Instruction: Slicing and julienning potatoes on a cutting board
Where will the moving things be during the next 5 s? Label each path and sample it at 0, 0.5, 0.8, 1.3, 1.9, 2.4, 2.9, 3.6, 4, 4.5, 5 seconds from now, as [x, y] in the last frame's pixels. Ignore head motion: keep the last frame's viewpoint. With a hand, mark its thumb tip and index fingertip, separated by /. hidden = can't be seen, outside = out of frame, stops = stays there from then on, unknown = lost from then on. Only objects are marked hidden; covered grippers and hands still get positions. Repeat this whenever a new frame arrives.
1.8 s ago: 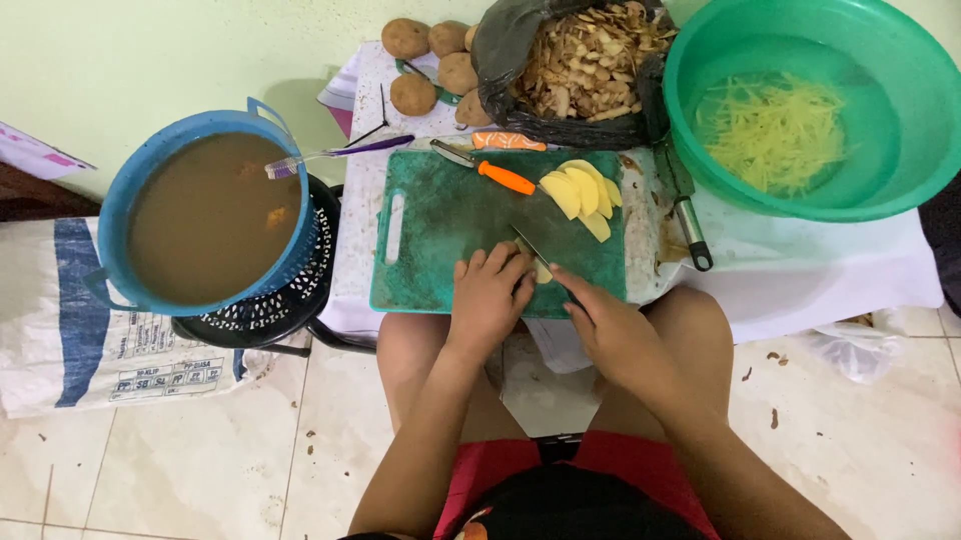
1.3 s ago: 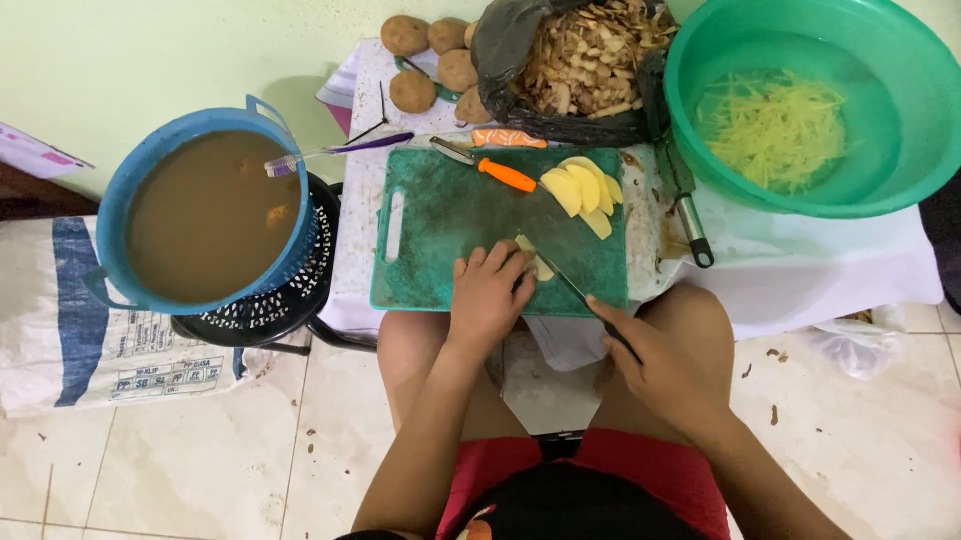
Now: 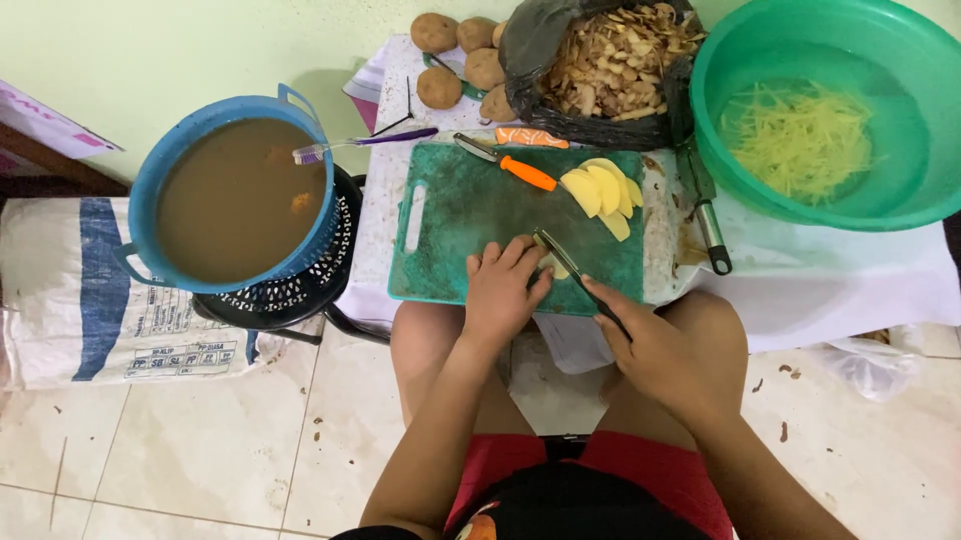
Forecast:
black-handled kitchen knife: [586, 285] [592, 290] [588, 281] [578, 274] [590, 286] [572, 269] [600, 299] [588, 290] [590, 285] [576, 275] [595, 289]
right hand: [602, 318]/[585, 281] [618, 329]/[610, 295] [604, 312]/[587, 274] [593, 302]/[578, 269] [609, 321]/[592, 284] [586, 298]/[574, 266] [621, 334]/[602, 298] [607, 326]/[590, 287] [606, 316]/[588, 280] [596, 307]/[578, 272] [615, 323]/[599, 285]

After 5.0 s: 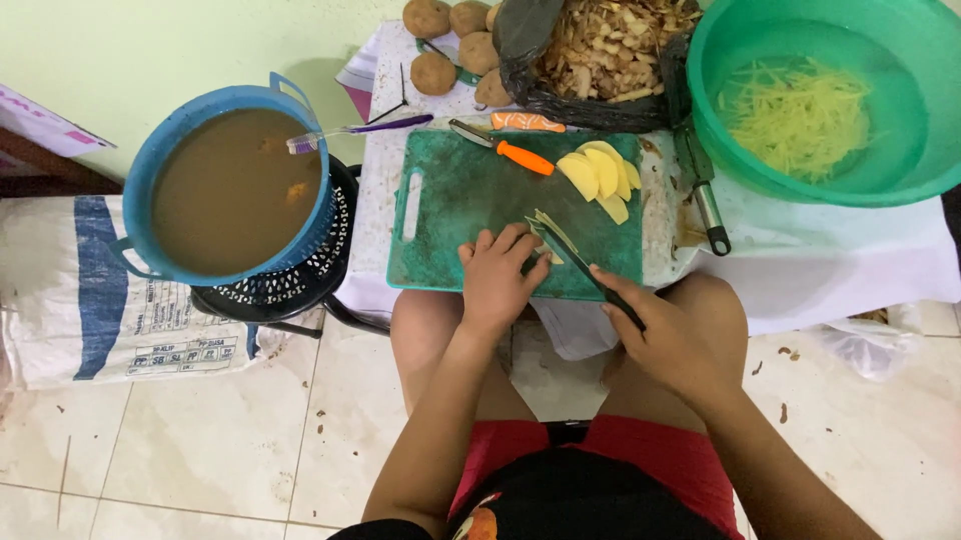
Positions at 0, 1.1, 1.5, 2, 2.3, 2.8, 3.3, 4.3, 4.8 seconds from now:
black-handled kitchen knife: [592, 276] [585, 276] [573, 269] [587, 271] [580, 271] [575, 273] [585, 286] [588, 287] [582, 282]
right hand: [612, 310]/[596, 272] [601, 308]/[585, 272] [589, 298]/[574, 262] [607, 302]/[588, 265] [596, 302]/[579, 266] [593, 303]/[574, 266] [605, 322]/[583, 287] [609, 323]/[590, 290] [602, 313]/[583, 277]

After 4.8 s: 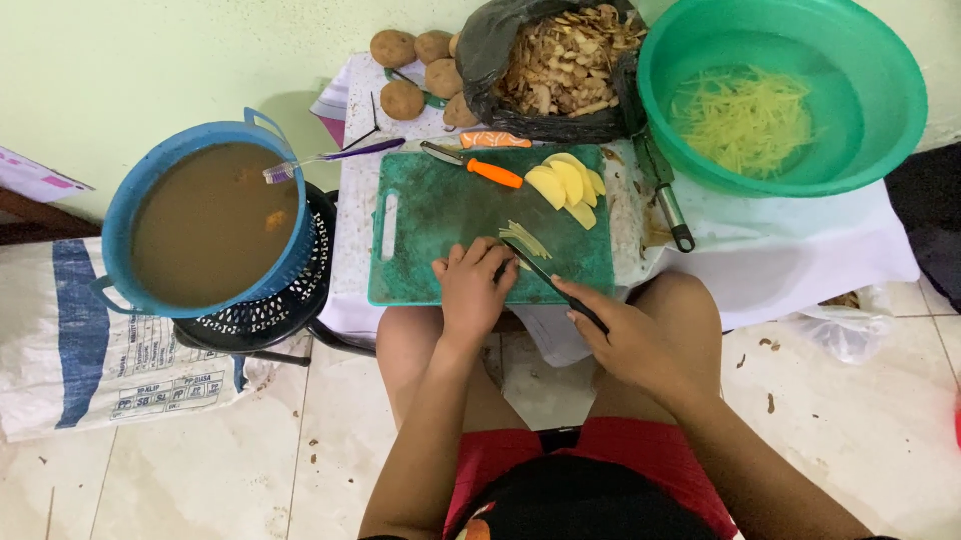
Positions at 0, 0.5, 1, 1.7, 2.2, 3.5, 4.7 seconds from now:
black-handled kitchen knife: [556, 287] [540, 273] [560, 278] [546, 272] [571, 277] [554, 283] [582, 271]
right hand: [576, 315]/[557, 282] [558, 297]/[540, 266] [580, 309]/[560, 272] [564, 297]/[548, 267] [588, 304]/[576, 274] [573, 308]/[555, 275] [599, 303]/[589, 269]

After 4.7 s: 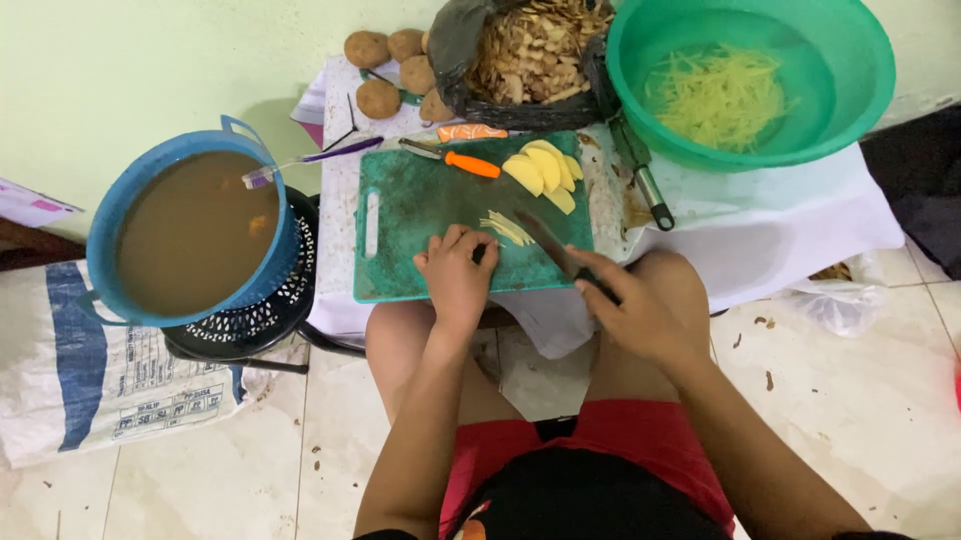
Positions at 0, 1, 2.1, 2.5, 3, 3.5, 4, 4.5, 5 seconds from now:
black-handled kitchen knife: [566, 260] [544, 275] [737, 81] [722, 70] [716, 67] [723, 67] [726, 59] stops
yellow potato slice: [506, 229] [515, 227] [717, 89] hidden hidden hidden hidden hidden hidden
yellow potato slice: [522, 174] [522, 174] [522, 174] [522, 174] [535, 177] [528, 181] [484, 231] [523, 228] [523, 241]
left hand: [493, 236]/[490, 247] [507, 227]/[506, 228] [496, 238]/[488, 223] [502, 240]/[495, 223] [545, 202]/[530, 172] [514, 204]/[525, 178] [467, 215]/[483, 219] [509, 240]/[515, 220] [533, 250]/[531, 235]
right hand: [584, 290]/[573, 257] [553, 289]/[548, 263] [743, 110]/[762, 89] [726, 109]/[751, 91] [726, 109]/[743, 100] [728, 109]/[749, 100] [729, 104]/[753, 92] stops

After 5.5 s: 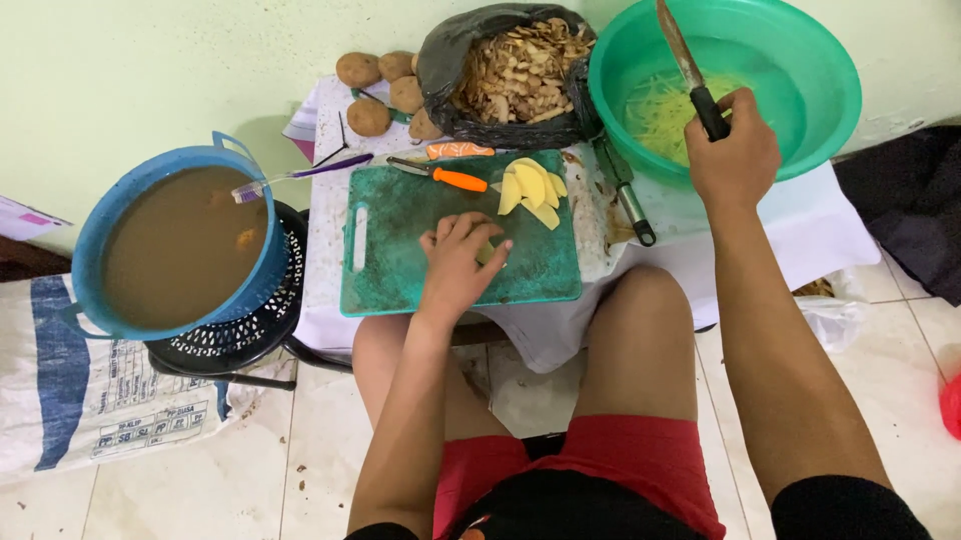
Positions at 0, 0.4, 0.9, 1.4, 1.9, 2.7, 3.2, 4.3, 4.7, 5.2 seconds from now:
black-handled kitchen knife: [695, 83] [697, 81] [694, 82] [694, 81] [574, 181] [506, 202] [519, 204] [501, 253] [505, 263] [517, 270]
left hand: [508, 248]/[500, 233] [529, 223]/[517, 188] [465, 228]/[463, 215] [487, 236]/[485, 232] [478, 232]/[478, 233] [469, 231]/[472, 232] [468, 240]/[471, 235] [482, 251]/[482, 243] stops
right hand: [700, 123]/[721, 116] [698, 123]/[724, 111] [703, 120]/[718, 112] [703, 119]/[718, 111] [563, 209]/[571, 226] [524, 239]/[532, 247] [525, 239]/[537, 231] [519, 285]/[508, 257] [526, 295]/[512, 264] [539, 304]/[526, 273]

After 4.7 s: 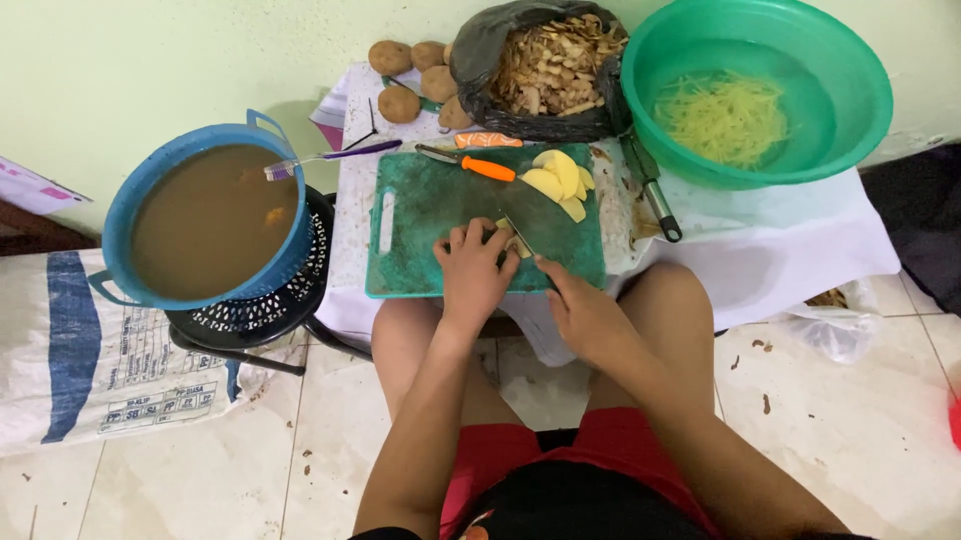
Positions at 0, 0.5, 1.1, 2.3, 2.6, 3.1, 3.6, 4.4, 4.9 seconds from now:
black-handled kitchen knife: [535, 258] [547, 265] [543, 262] [543, 262] [541, 262] [540, 259] [555, 272] [538, 257] [546, 267]
right hand: [555, 290]/[541, 259] [569, 299]/[555, 268] [559, 293]/[550, 261] [564, 296]/[550, 268] [560, 291]/[546, 262] [562, 287]/[547, 264] [575, 306]/[564, 277] [555, 286]/[544, 262] [572, 306]/[560, 277]

